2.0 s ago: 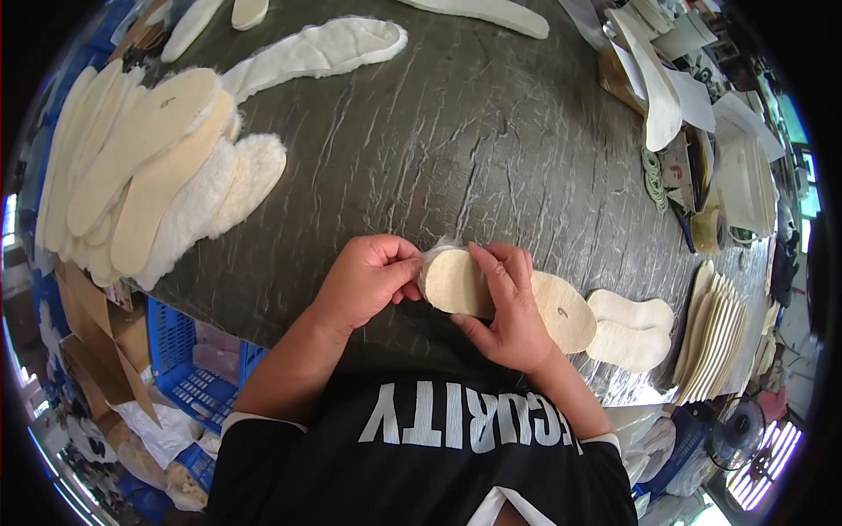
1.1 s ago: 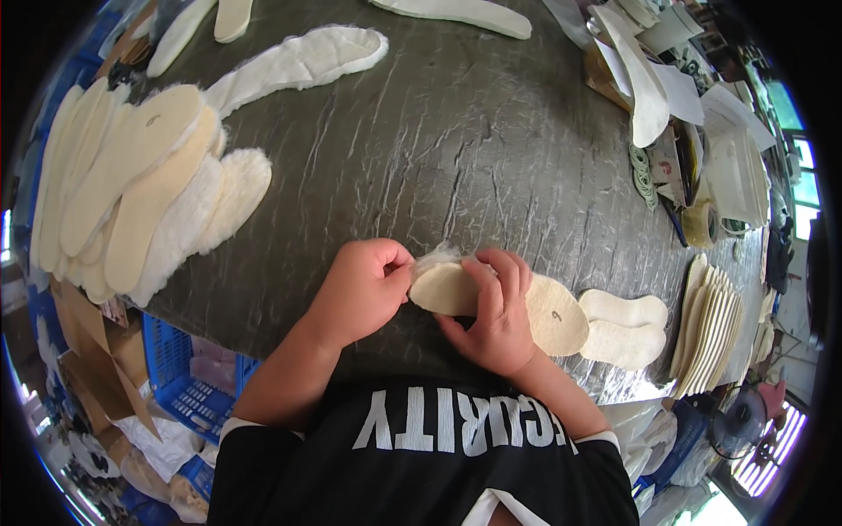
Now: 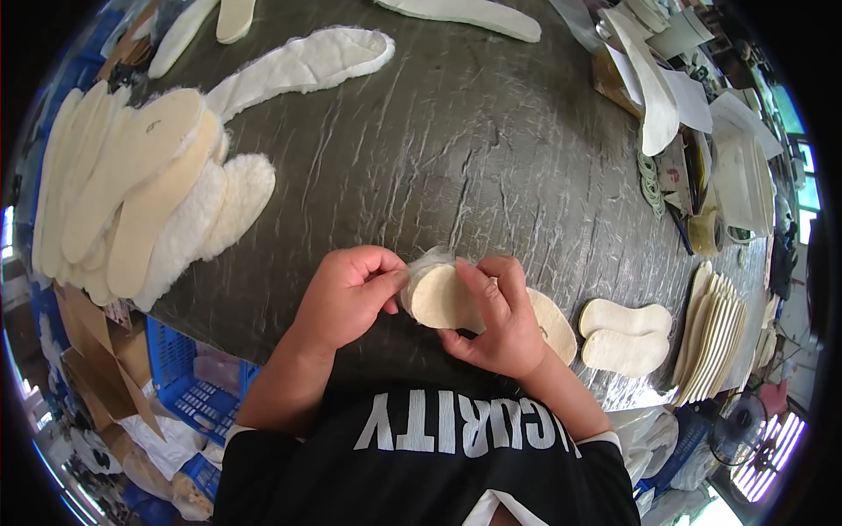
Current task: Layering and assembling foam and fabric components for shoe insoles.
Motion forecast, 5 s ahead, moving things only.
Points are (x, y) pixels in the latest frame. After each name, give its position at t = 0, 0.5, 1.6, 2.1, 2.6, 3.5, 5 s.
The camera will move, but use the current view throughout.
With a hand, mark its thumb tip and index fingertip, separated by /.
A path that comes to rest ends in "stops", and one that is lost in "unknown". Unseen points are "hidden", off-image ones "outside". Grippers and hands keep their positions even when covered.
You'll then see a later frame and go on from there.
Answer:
layered foam and white fleece insole: (489, 309) (489, 307) (515, 310) (508, 309) (505, 312) (488, 320) (471, 374)
left hand: (400, 276)/(407, 281) (409, 277)/(414, 284) (433, 298)/(436, 291) (463, 334)/(450, 293) (455, 310)/(441, 296) (426, 309)/(429, 290) (418, 355)/(421, 337)
right hand: (448, 329)/(458, 264) (447, 324)/(456, 260) (458, 312)/(475, 291) (462, 317)/(485, 298) (460, 320)/(480, 292) (453, 316)/(461, 297) (462, 380)/(477, 360)

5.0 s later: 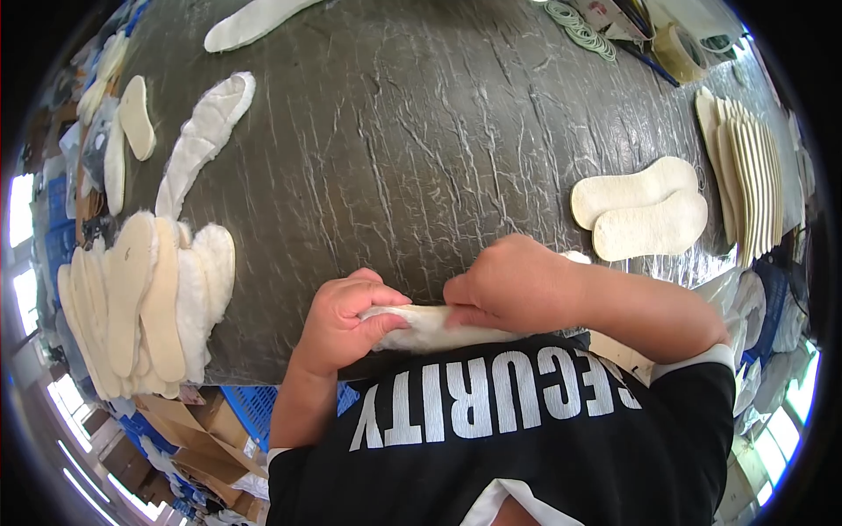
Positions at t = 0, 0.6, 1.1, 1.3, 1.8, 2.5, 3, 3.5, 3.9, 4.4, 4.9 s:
layered foam and white fleece insole: (460, 323) (468, 284) (484, 276) (308, 237) (105, 297) stops
white fleece insole liner: (197, 138) (197, 138) (197, 138) (197, 138) (204, 130) (437, 94) (429, 122) (413, 158) stops
cream foam insole marked 6: (650, 227) (650, 227) (650, 227) (650, 227) (650, 227) (650, 227) (614, 227) (611, 217) (632, 258) (707, 404) (690, 301)
left hand: (404, 324)/(402, 305) (441, 327)/(441, 257) (440, 311)/(438, 254) (301, 311)/(247, 270) (200, 193)/(188, 183) (474, 182)/(468, 185) (333, 138)/(357, 111) (342, 197)/(355, 179) (603, 207)/(615, 202) (612, 197)/(619, 199) (573, 325)/(586, 238)
right hand: (457, 332)/(471, 305) (474, 336)/(466, 238) (515, 300)/(520, 221) (576, 268)/(588, 225) (593, 235)/(601, 215) (539, 238)/(541, 220) (644, 218)/(662, 202) (665, 224)/(674, 220) (673, 299)/(679, 299) (745, 448)/(754, 452) (728, 240)/(764, 182)

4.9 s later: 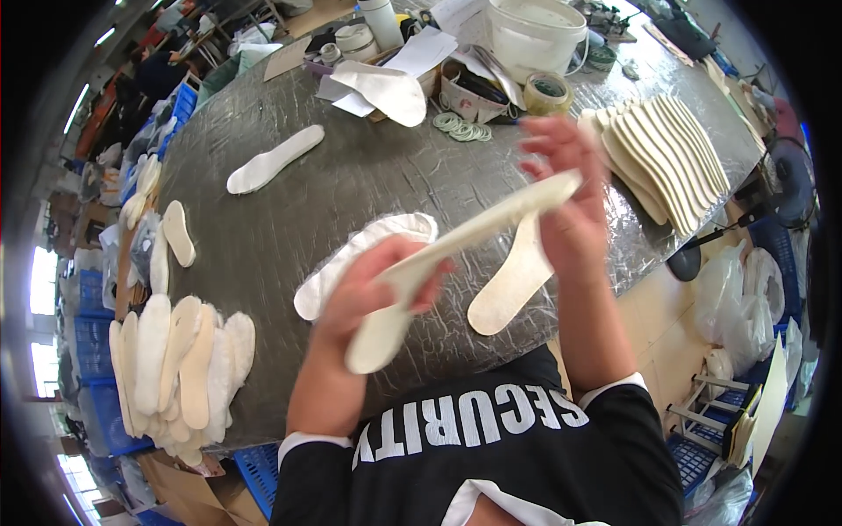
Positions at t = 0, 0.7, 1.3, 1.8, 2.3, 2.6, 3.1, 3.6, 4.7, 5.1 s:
white fleece insole liner: (358, 256) (372, 271) (443, 302) (443, 302) (451, 314) (448, 315) (449, 315) (456, 311) (405, 305) (387, 303)
cream foam insole marked 6: (454, 243) (245, 322) (379, 299) (415, 296) (420, 295) (419, 295) (419, 295) (423, 293) (422, 300) (400, 308)
plain cream foam insole: (517, 274) (517, 274) (517, 274) (517, 274) (517, 274) (517, 274) (517, 274) (548, 269) stops
left hand: (400, 291)/(437, 259) (217, 351)/(249, 321) (354, 365)/(337, 316) (377, 356)/(366, 313) (377, 351)/(368, 310) unknown
right hand: (536, 202)/(544, 140) (394, 299)/(398, 296) (479, 307)/(474, 288) (481, 308)/(467, 285) (478, 308)/(466, 286) (479, 308)/(464, 287) (476, 309)/(467, 285) (489, 314)/(483, 299) (430, 336)/(401, 269) (454, 347)/(420, 282)

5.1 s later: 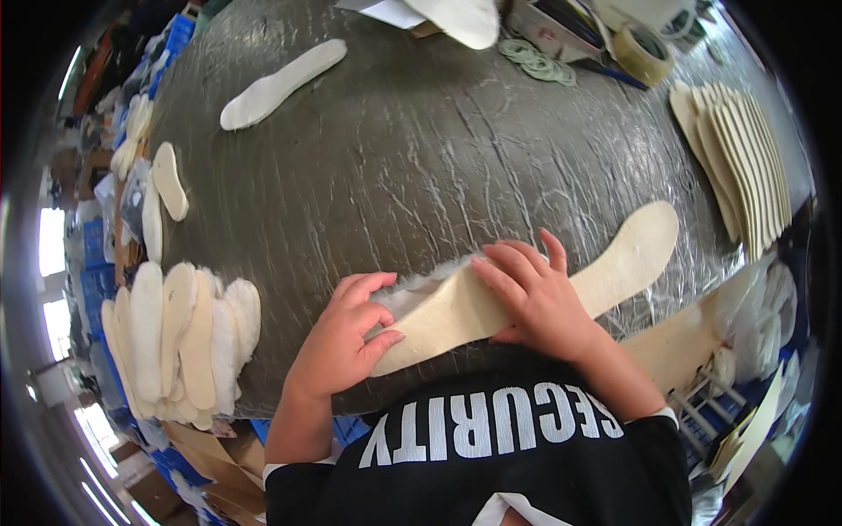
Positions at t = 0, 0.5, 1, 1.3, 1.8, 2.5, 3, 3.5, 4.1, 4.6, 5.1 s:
white fleece insole liner: (428, 283) (441, 275) (439, 278) (413, 281) (367, 288) (380, 270) (379, 264) (386, 258) (381, 269) (374, 275) (399, 254)
cream foam insole marked 6: (454, 316) (458, 307) (456, 304) (447, 301) (430, 286) (438, 277) (437, 273) (442, 270) (434, 280) stops
left hand: (397, 336)/(382, 324) (410, 318)/(397, 314) (412, 309)/(405, 307) (362, 306)/(369, 300) (342, 300)/(354, 299) (372, 295)/(378, 297) (371, 292)/(380, 290) (372, 291)/(382, 292) (369, 296)/(371, 300) (365, 291)/(363, 288) (372, 303)/(366, 300)
right hand: (499, 337)/(473, 263) (513, 342)/(489, 259) (461, 355)/(416, 297) (445, 337)/(394, 298) (425, 330)/(368, 279) (430, 323)/(382, 259) (429, 316)/(384, 256) (427, 307)/(381, 253) (376, 289)/(372, 270) (380, 271)/(380, 265) (415, 285)/(395, 248)

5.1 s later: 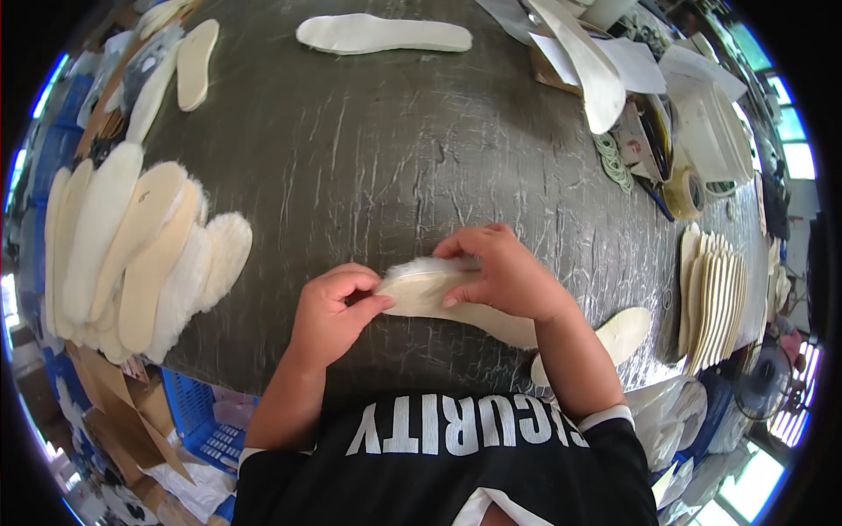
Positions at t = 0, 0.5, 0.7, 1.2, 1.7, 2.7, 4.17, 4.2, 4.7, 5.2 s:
white fleece insole liner: (441, 266) (422, 266) (424, 281) (435, 313) (454, 343) (461, 360) (453, 348) (451, 348) (439, 336) (447, 347)
cream foam insole marked 6: (467, 302) (462, 306) (458, 318) (442, 289) (452, 317) (461, 340) (454, 336) (451, 335) (439, 326) (431, 318)
left hand: (389, 302)/(383, 296) (383, 295)/(370, 272) (398, 296)/(386, 282) (337, 270)/(323, 236) (394, 332)/(398, 320) (411, 328)/(411, 324) (405, 338)/(406, 297) (401, 338)/(404, 300) (409, 341)/(406, 323) (412, 335)/(413, 325)
right hand: (445, 302)/(439, 258) (435, 297)/(435, 277) (427, 312)/(425, 279) (449, 348)/(404, 256) (456, 312)/(388, 308) (422, 295)/(393, 335) (485, 355)/(478, 337) (485, 355)/(478, 338) (451, 347)/(462, 333) (443, 342)/(447, 327)

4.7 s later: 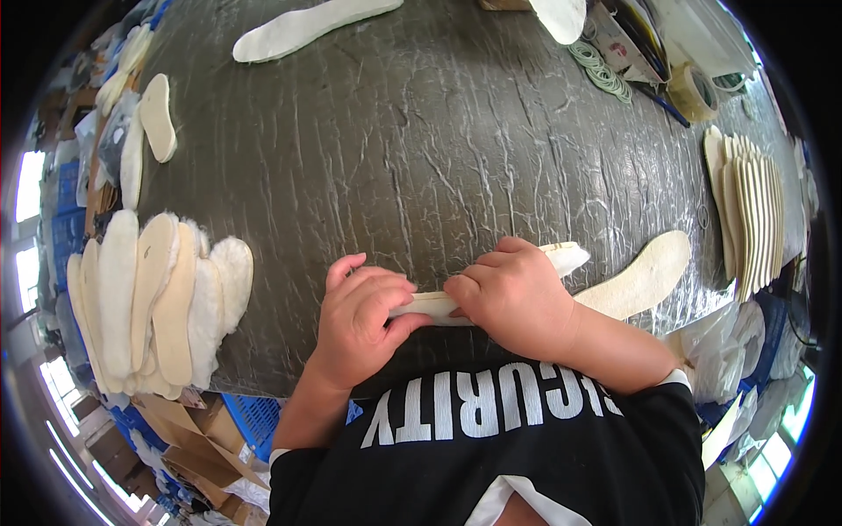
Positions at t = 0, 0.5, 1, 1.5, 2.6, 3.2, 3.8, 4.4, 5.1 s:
white fleece insole liner: (447, 306) (463, 315) (460, 320) (460, 318) (460, 322) (452, 324) (456, 324) (459, 319) (444, 299)
cream foam insole marked 6: (445, 296) (441, 288) (443, 296) (444, 292) (444, 302) (435, 302) (437, 305) (424, 304) hidden
left hand: (418, 318)/(406, 301) (424, 309)/(422, 300) (424, 323)/(425, 319) (422, 308)/(419, 299) (432, 314)/(429, 306) (407, 314)/(403, 307) (416, 308)/(406, 309) (406, 326)/(393, 295) (414, 329)/(388, 256)
right hand: (464, 315)/(471, 298) (460, 310)/(460, 293) (476, 320)/(469, 303) (478, 318)/(473, 303) (457, 315)/(454, 294) (459, 318)/(459, 303) (459, 320)/(460, 306) (443, 318)/(446, 309) (457, 343)/(447, 250)

